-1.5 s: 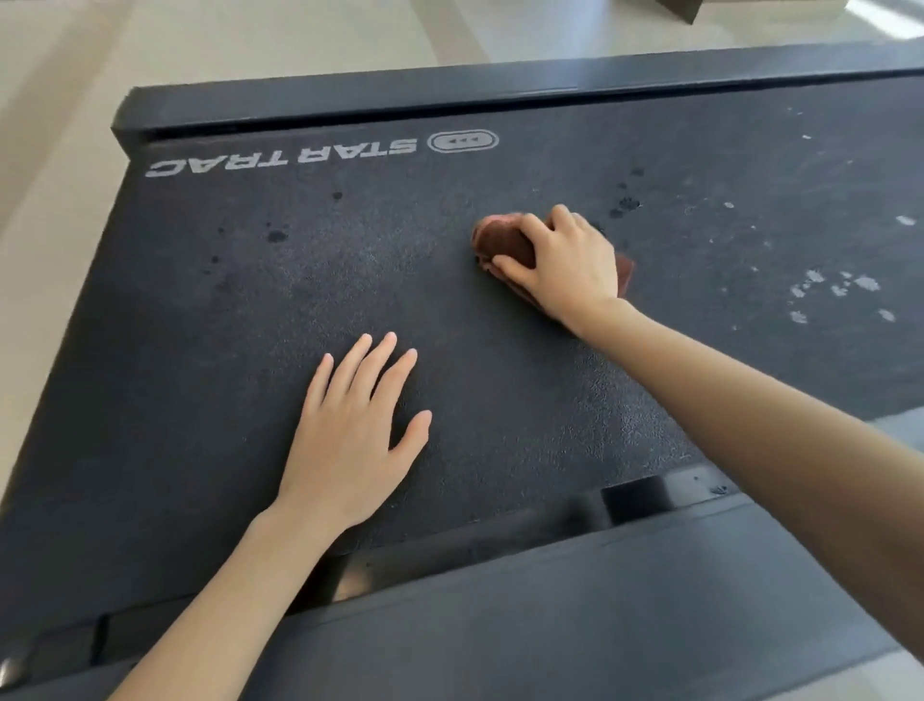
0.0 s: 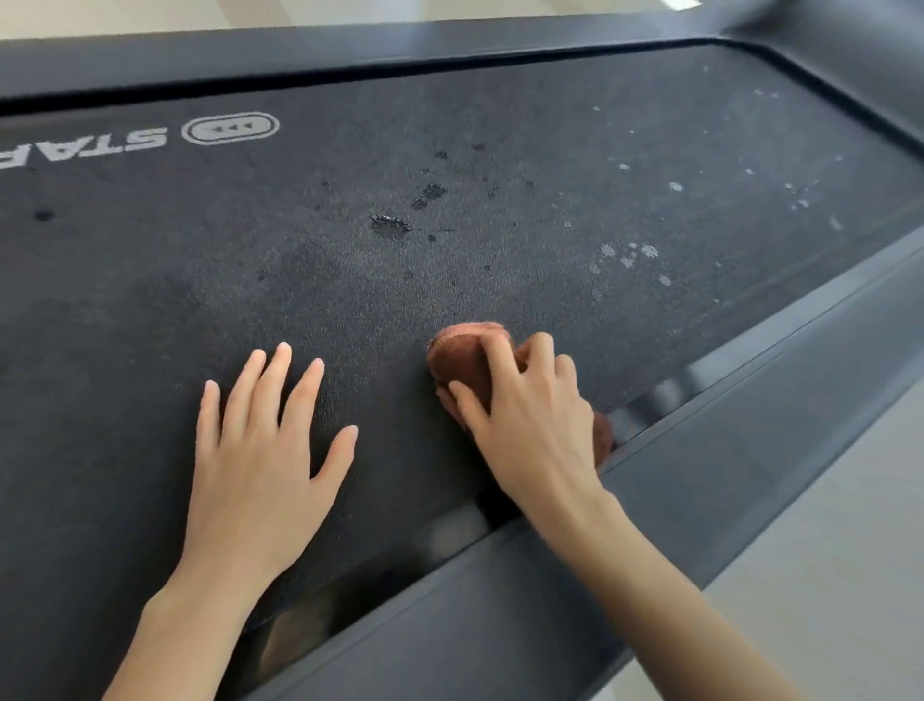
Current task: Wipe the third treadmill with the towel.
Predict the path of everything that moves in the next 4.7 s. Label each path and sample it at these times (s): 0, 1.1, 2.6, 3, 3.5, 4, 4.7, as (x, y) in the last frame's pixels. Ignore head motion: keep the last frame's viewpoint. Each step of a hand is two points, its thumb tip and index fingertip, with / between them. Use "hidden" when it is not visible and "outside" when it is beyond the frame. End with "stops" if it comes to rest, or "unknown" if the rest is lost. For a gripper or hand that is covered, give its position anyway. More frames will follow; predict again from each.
folded reddish-brown towel: (508, 399) (444, 312) (553, 264) (593, 315) (576, 356) (680, 297) (675, 285)
left hand: (345, 429)/(308, 372) (359, 387)/(337, 348) (361, 388)/(340, 348) (431, 380)/(418, 327) (499, 357)/(482, 301) stops
right hand: (451, 382)/(489, 345) (400, 316)/(415, 276) (516, 251)/(546, 225) (560, 310)/(584, 280) (537, 359)/(565, 330) (644, 284)/(676, 264) (637, 265)/(673, 253)

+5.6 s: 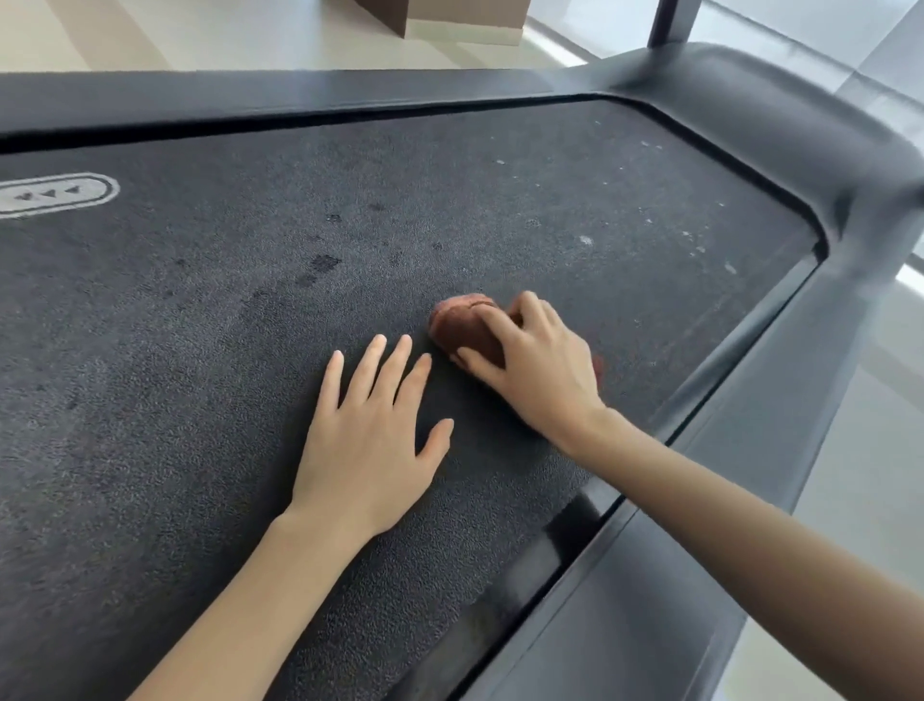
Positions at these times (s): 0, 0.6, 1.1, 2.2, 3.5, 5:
folded reddish-brown towel: (505, 347) (477, 292) (494, 280) (561, 307) (600, 300) (664, 319)
left hand: (446, 416)/(419, 356) (453, 386)/(406, 331) (460, 382)/(409, 330) (506, 356)/(457, 306) (521, 353)/(456, 310) (583, 319)/(554, 278)
right hand: (461, 349)/(484, 316) (438, 294)/(455, 264) (457, 285)/(462, 256) (527, 312)/(533, 285) (576, 306)/(578, 284) (637, 315)/(646, 289)

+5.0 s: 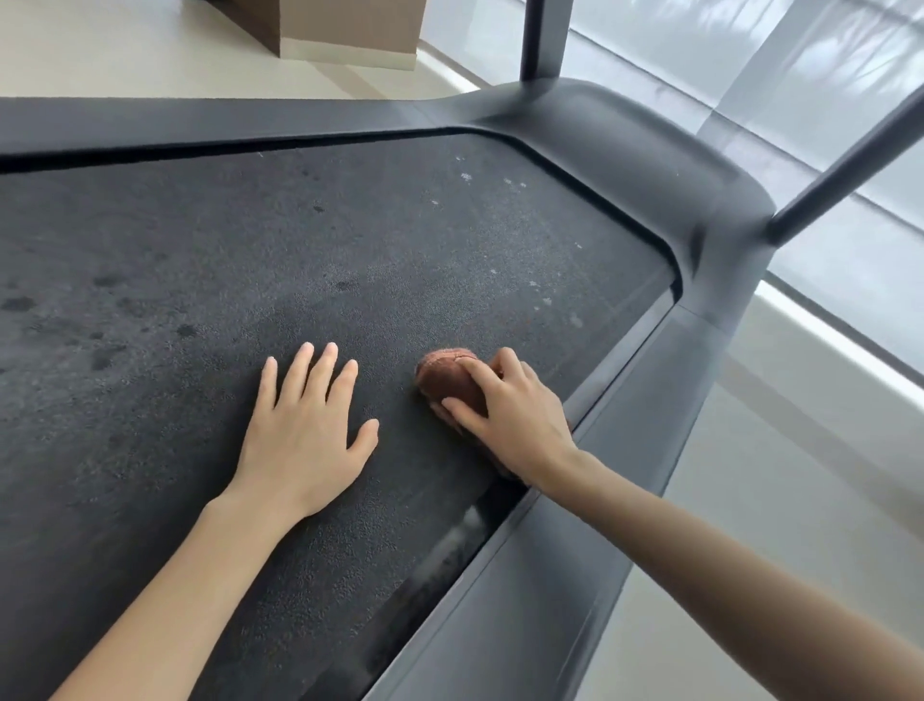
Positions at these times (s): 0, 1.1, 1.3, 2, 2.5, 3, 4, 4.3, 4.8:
folded reddish-brown towel: (478, 399) (544, 312) (558, 283) (548, 283) (488, 285) (539, 278) (604, 296) (639, 261) (604, 237)
left hand: (372, 413)/(347, 359) (487, 342)/(463, 300) (486, 343)/(465, 300) (491, 333)/(444, 297) (493, 332)/(444, 300) (498, 329)/(446, 299) (557, 292)/(538, 255) (563, 284)/(544, 262) (562, 284)/(544, 262)
right hand: (443, 398)/(461, 362) (517, 321)/(523, 296) (540, 284)/(541, 265) (524, 284)/(527, 265) (462, 288)/(466, 268) (510, 273)/(519, 255) (581, 302)/(587, 285) (617, 249)/(627, 242) (581, 233)/(588, 219)

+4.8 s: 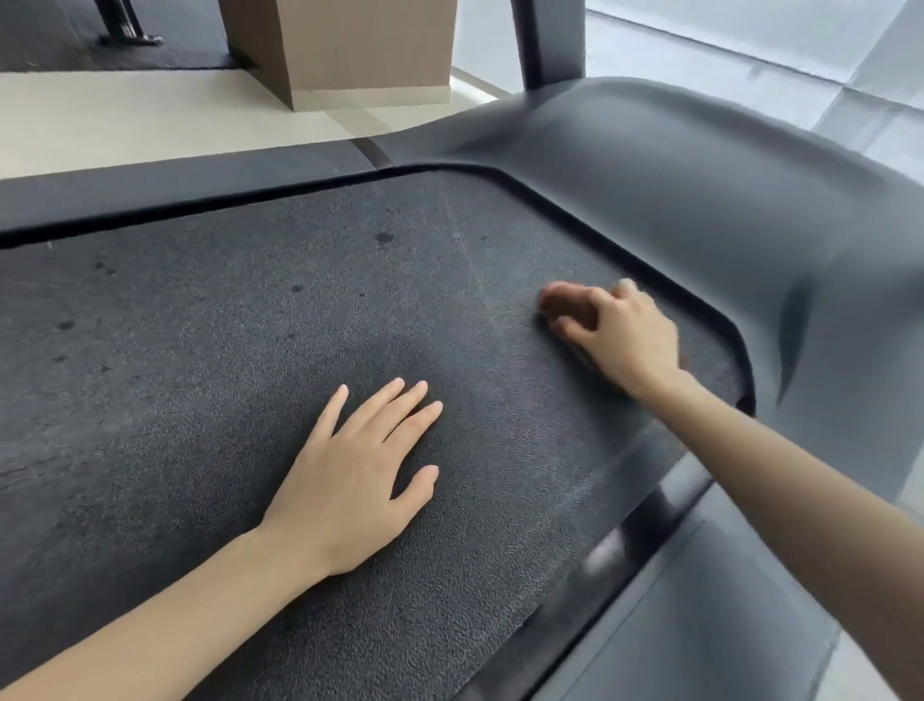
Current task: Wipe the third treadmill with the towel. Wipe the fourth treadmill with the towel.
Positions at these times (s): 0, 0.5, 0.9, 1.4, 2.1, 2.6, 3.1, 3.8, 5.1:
folded reddish-brown towel: (602, 325) (572, 336) (656, 295) (588, 383) (417, 408) outside hidden hidden hidden
left hand: (437, 462)/(442, 395) (436, 465)/(438, 407) (435, 466)/(437, 412) (439, 467)/(440, 409) (229, 649)/(253, 554) outside unknown
right hand: (557, 320)/(577, 293) (526, 335)/(551, 312) (615, 278)/(644, 268) (536, 379)/(567, 363) (354, 408)/(395, 385) outside unknown

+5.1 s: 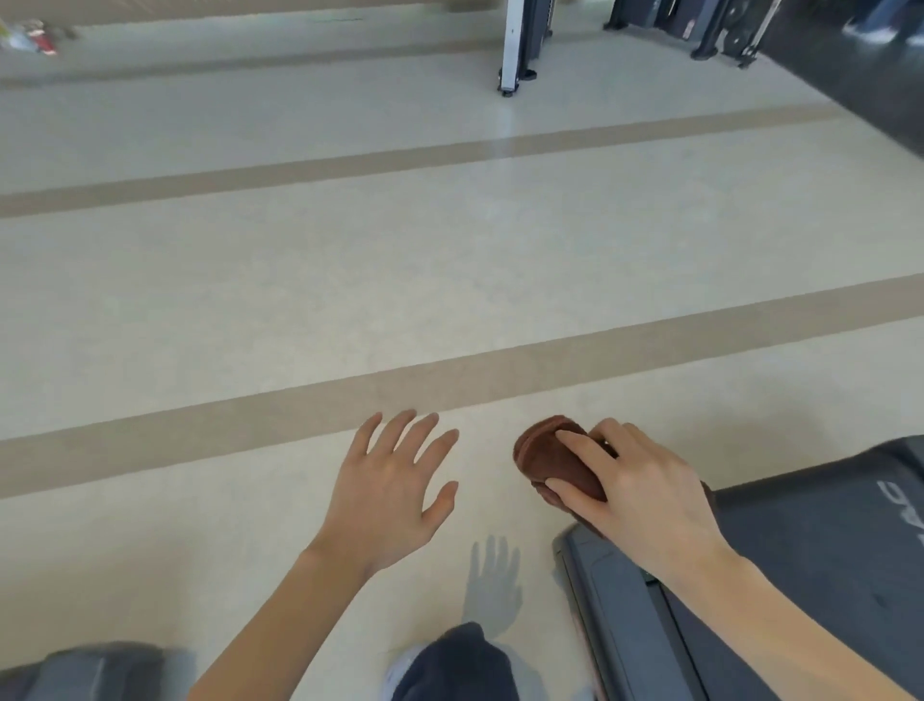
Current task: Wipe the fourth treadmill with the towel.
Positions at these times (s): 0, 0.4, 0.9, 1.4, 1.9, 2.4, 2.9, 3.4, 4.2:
folded reddish-brown towel: (599, 474) (873, 234) hidden outside outside outside outside outside outside
left hand: (446, 481)/(437, 450) (419, 17)/(435, 71) outside outside outside outside outside outside outside
right hand: (559, 488)/(575, 445) (735, 241)/(773, 160) unknown

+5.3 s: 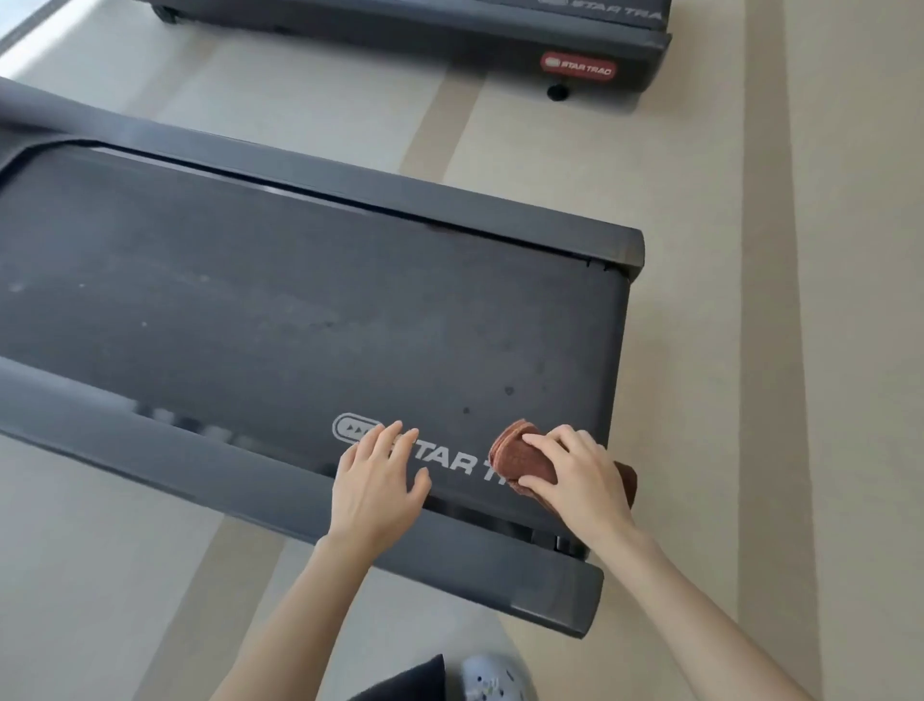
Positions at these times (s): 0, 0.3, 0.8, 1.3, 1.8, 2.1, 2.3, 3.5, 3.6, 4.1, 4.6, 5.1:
folded reddish-brown towel: (556, 467) (516, 450) (488, 463) (484, 375) (517, 355) (526, 363) (531, 432) (479, 475) (471, 464) (427, 330) (441, 435) (405, 327)
left hand: (424, 462)/(415, 422) (434, 443)/(432, 410) (425, 421)/(423, 392) (421, 420)/(423, 392) (422, 420)/(423, 392) (422, 419)/(424, 393) (421, 420)/(423, 393) (416, 420)/(419, 394) (397, 418)/(398, 391) (372, 416)/(372, 390) (373, 416)/(372, 390) (374, 415)/(361, 388)
right hand: (518, 473)/(525, 432) (491, 450)/(494, 422) (461, 474)/(471, 452) (458, 378)/(471, 365) (494, 359)/(508, 346) (501, 362)/(516, 351) (505, 435)/(520, 421) (452, 482)/(465, 462) (442, 475)/(457, 456) (403, 337)/(419, 323) (419, 451)/(424, 430) (381, 338)/(394, 321)

